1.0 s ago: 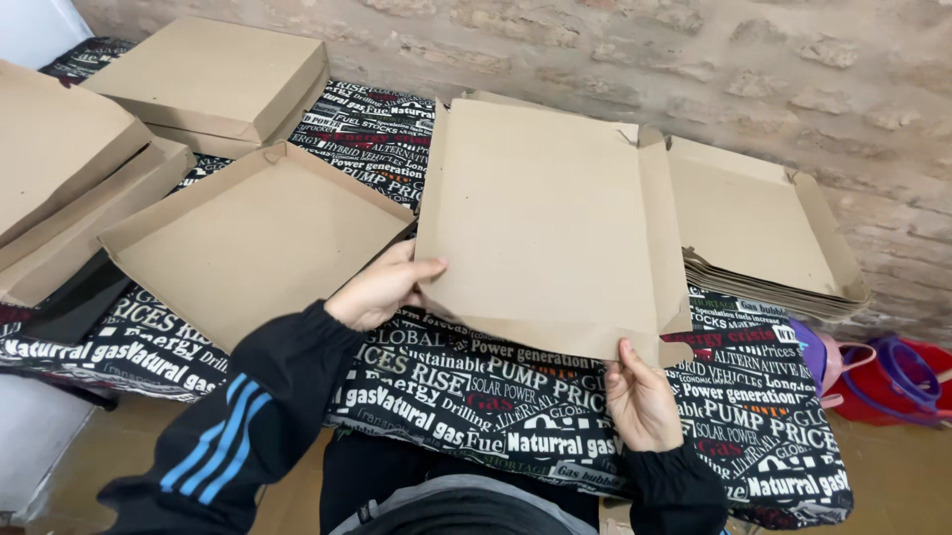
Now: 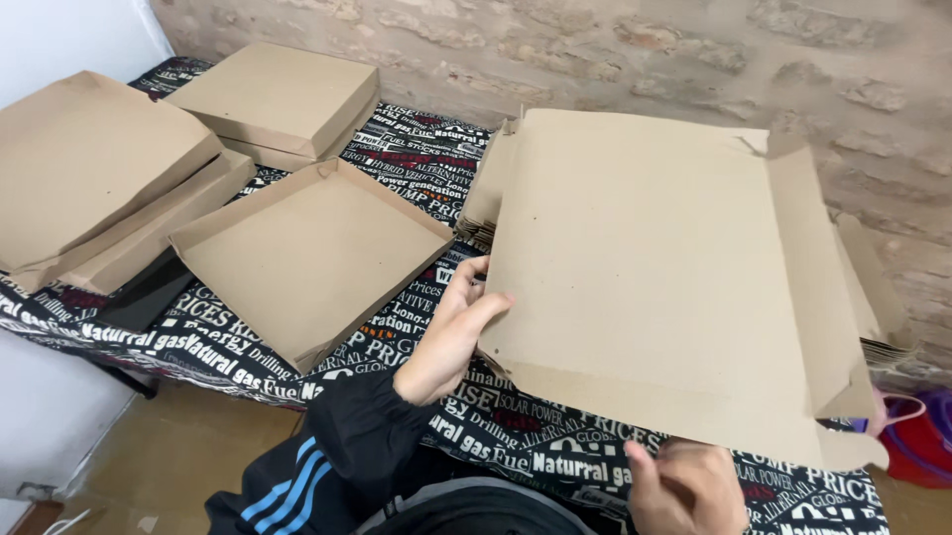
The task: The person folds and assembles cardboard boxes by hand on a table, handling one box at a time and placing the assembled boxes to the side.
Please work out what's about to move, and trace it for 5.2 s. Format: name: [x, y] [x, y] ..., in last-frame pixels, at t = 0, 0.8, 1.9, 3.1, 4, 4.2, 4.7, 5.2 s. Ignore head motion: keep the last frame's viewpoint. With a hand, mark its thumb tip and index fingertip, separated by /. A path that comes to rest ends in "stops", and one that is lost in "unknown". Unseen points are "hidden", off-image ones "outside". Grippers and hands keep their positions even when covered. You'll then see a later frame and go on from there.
flat brown cardboard box blank: [662, 275] [572, 294] [570, 290] [585, 177] [581, 188] [580, 186] [574, 189] [582, 194]
left hand: [507, 300]/[503, 266] [484, 363]/[488, 351] [467, 370]/[466, 377] [510, 190]/[506, 183] [492, 202]/[489, 199] [490, 187]/[484, 185] [493, 193]/[492, 190] [487, 190]/[488, 195]
right hand: [625, 446]/[643, 478] [513, 378]/[509, 374] [503, 377]/[499, 377] [618, 241]/[602, 218] [620, 252]/[601, 217] [617, 255]/[602, 216] [613, 249]/[594, 222] [636, 239]/[606, 210]

